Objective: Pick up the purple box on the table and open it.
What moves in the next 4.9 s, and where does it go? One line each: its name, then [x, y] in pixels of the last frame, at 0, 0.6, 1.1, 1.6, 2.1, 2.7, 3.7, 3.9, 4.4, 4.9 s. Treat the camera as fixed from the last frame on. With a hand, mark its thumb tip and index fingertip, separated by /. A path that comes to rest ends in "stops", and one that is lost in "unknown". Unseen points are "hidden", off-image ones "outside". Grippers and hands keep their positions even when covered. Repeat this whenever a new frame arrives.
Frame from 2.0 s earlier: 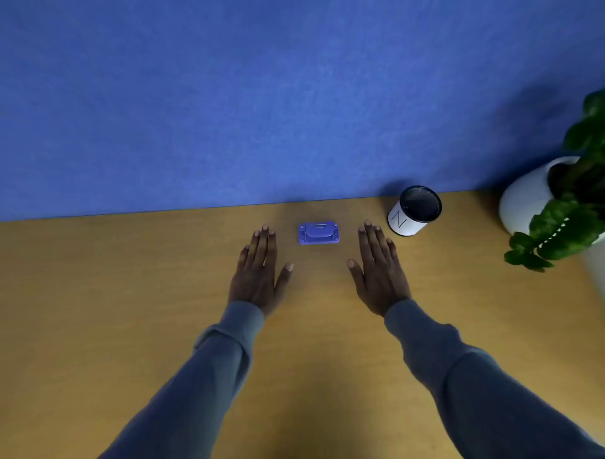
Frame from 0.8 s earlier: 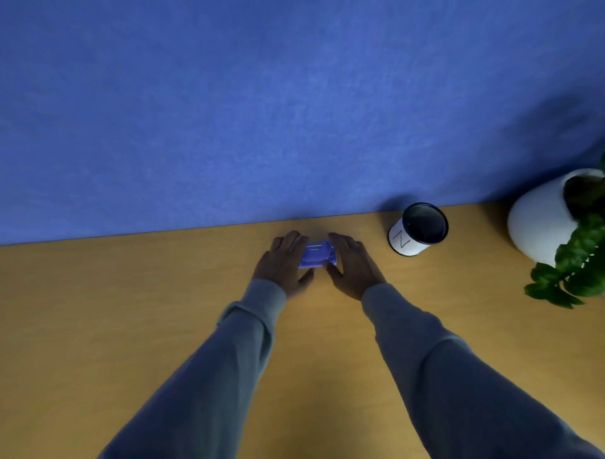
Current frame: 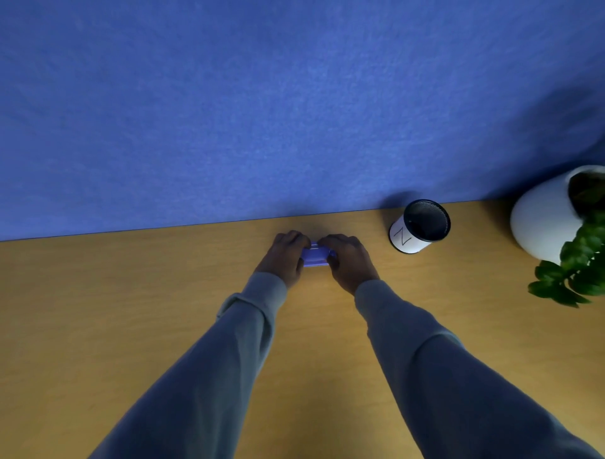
purple box top (hole punch): [316, 256] [321, 260] [316, 314] [324, 366] [333, 369] [344, 376] [343, 385] [338, 388] [313, 351] [317, 343]
left hand: [297, 259]/[306, 247] [300, 274]/[308, 254] [312, 342]/[301, 303] [321, 354]/[320, 348] [331, 374]/[326, 352] [338, 373]/[342, 357] [332, 384]/[340, 366] [329, 386]/[335, 369] [303, 345]/[310, 342] [305, 337]/[312, 338]
right hand: [333, 257]/[320, 242] [340, 261]/[346, 226] [332, 310]/[333, 278] [334, 341]/[319, 307] [350, 310]/[337, 311] [346, 338]/[340, 330] [313, 341]/[316, 344] [305, 336]/[310, 340] [351, 385]/[326, 361] [350, 380]/[330, 354]

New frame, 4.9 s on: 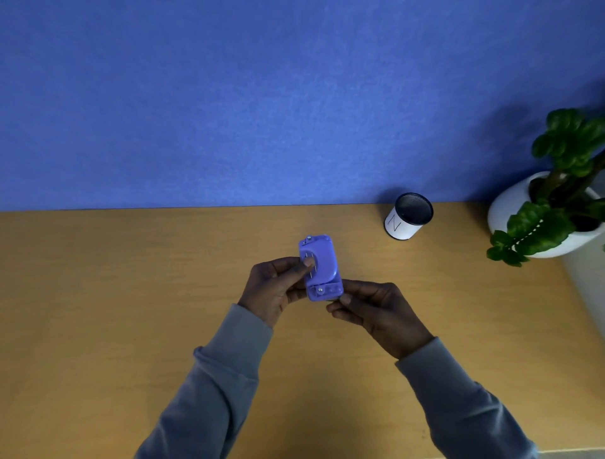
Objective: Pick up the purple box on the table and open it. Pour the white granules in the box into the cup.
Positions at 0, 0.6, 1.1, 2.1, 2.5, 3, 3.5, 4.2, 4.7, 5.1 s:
purple box top (hole punch): [320, 268] [324, 265] [327, 269] [339, 282] [340, 280] [342, 282] [345, 279] [323, 255] [293, 271] [291, 275]
clear plastic box tray: hidden hidden hidden hidden hidden hidden hidden [353, 275] [367, 274] [369, 274]
left hand: [312, 260]/[317, 267] [320, 257]/[320, 265] [319, 258]/[323, 269] [332, 269]/[335, 278] [366, 269]/[336, 278] [365, 272]/[342, 295] [369, 268]/[342, 284] [338, 241]/[320, 260] [303, 263]/[288, 281] [301, 268]/[287, 284]
right hand: [343, 295]/[330, 279] [315, 303]/[322, 276] [314, 306]/[325, 283] [350, 258]/[324, 247] [344, 258]/[325, 250] [348, 262]/[326, 251] [347, 263]/[326, 250] [362, 249]/[341, 238] [376, 248]/[356, 238] [378, 249]/[357, 238]

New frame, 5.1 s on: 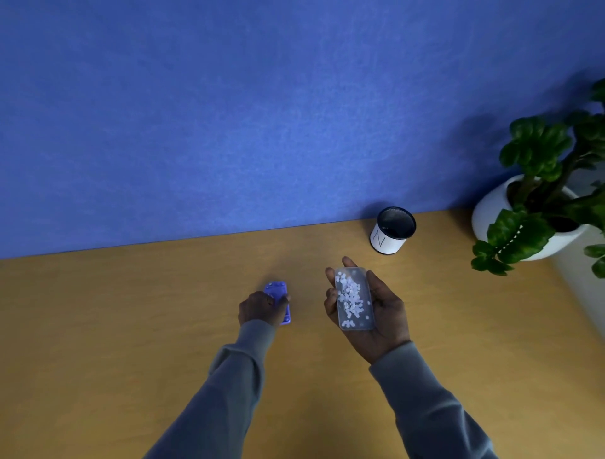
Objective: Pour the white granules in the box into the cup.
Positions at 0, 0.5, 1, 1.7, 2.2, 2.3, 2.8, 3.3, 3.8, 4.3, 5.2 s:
clear plastic box tray: [354, 298] [353, 292] [373, 271] [380, 267] [401, 235] [406, 228] [413, 222] [402, 211] [397, 212] [398, 210] [394, 218]
left hand: [288, 294]/[275, 312] [292, 294]/[274, 307] [354, 285]/[355, 290] [353, 247]/[362, 253] [359, 218]/[353, 213] [354, 223]/[343, 207] [348, 258]/[337, 238] [342, 266]/[331, 246] stops
right hand: [360, 271]/[338, 261] [362, 262]/[337, 256] [383, 241]/[366, 236] [409, 266]/[388, 258] [428, 235]/[411, 228] [432, 227]/[417, 221] [436, 220]/[425, 218] [411, 215]/[408, 203] [401, 237]/[399, 211] [404, 220]/[403, 210] [391, 218]/[396, 217]

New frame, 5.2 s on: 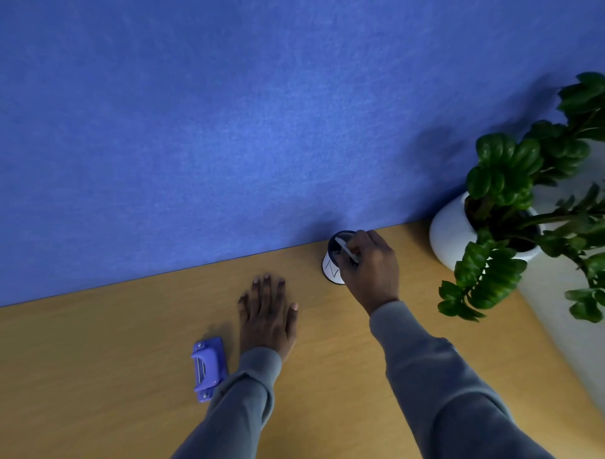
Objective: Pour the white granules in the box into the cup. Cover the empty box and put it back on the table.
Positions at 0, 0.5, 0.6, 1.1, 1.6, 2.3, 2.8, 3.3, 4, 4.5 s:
purple box top (hole punch): [210, 368] [210, 368] [210, 368] [210, 368] [210, 368] [210, 368] [207, 374] [209, 369] [221, 371] [284, 377]
clear plastic box tray: [347, 250] [369, 248] [368, 251] [320, 283] [304, 294] [277, 346] [274, 353] [279, 365] [296, 355] hidden
left hand: [290, 307]/[278, 283] [289, 307]/[278, 284] [288, 304]/[277, 285] [272, 262]/[291, 283] [289, 287]/[289, 301] [249, 367]/[259, 404] [212, 370]/[203, 372] [221, 361]/[211, 370] [234, 359]/[224, 372] [303, 378]/[281, 396]
right hand: [343, 251]/[349, 249] [382, 244]/[384, 247] [379, 249]/[384, 252] [335, 282]/[331, 275] [336, 271]/[313, 269] [284, 308]/[252, 297] [279, 314]/[248, 309] [285, 325]/[254, 320] [303, 322]/[273, 316] [284, 338]/[257, 333]

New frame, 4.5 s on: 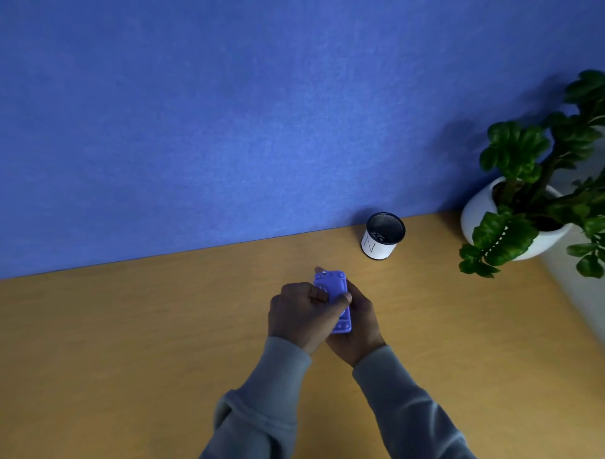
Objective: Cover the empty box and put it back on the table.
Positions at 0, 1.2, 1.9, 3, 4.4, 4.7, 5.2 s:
purple box top (hole punch): [333, 301] [337, 294] [335, 297] [323, 301] [293, 276] [290, 271] [288, 265]
left hand: [348, 292]/[332, 307] [314, 309]/[321, 312] [309, 304]/[315, 302] [296, 308]/[301, 294] [279, 283]/[277, 276] [274, 278]/[276, 272] [269, 271]/[276, 270]
right hand: [332, 279]/[312, 274] [351, 274]/[328, 265] [353, 275]/[335, 269] [343, 280]/[329, 284] [311, 279]/[309, 271] [310, 272]/[303, 272] [306, 268]/[300, 264]

